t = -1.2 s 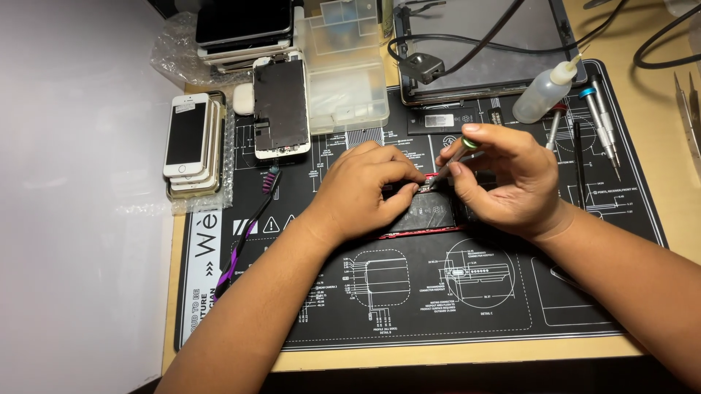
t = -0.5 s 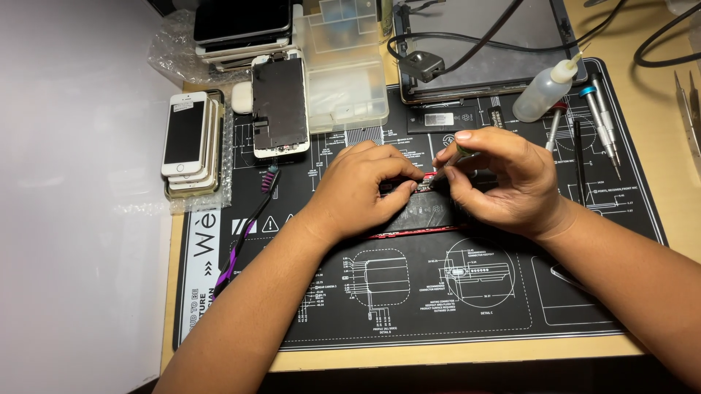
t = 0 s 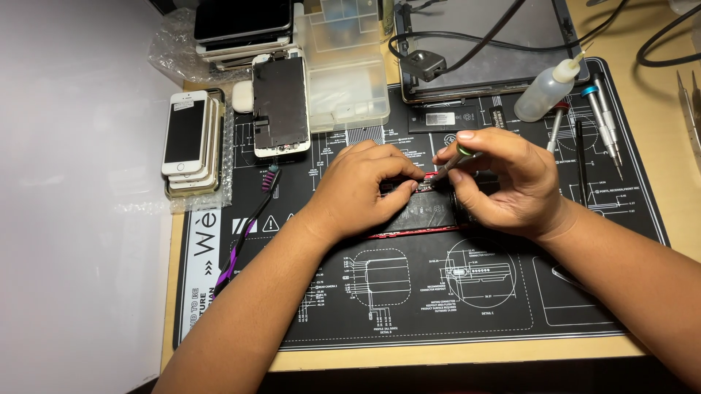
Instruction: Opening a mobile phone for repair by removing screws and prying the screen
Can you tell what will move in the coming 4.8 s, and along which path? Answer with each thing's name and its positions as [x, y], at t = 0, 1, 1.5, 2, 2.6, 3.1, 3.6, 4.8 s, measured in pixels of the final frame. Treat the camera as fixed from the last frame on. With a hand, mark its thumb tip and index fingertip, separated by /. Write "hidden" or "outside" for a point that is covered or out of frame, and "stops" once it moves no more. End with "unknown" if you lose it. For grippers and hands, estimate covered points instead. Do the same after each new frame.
green-capped precision screwdriver: [449, 165] [460, 159] [482, 147] [481, 147] [486, 139] [580, 131] [582, 121] [582, 121]
red-capped precision screwdriver: [553, 136] [553, 136] [553, 136] [553, 136] [553, 136] [553, 136] [553, 136] [478, 178]
left hand: [413, 186]/[416, 180] [418, 190]/[424, 176] [406, 151]/[394, 156] [343, 105]/[331, 112] [351, 107]/[343, 112] [418, 247]/[398, 173] [412, 242]/[401, 170] [399, 247]/[389, 188]
right hand: [445, 170]/[459, 138] [457, 168]/[486, 120] [478, 162]/[529, 125] [471, 160]/[510, 121] [486, 139]/[476, 101] [585, 148]/[593, 130] [588, 124]/[592, 110] [482, 168]/[481, 176]

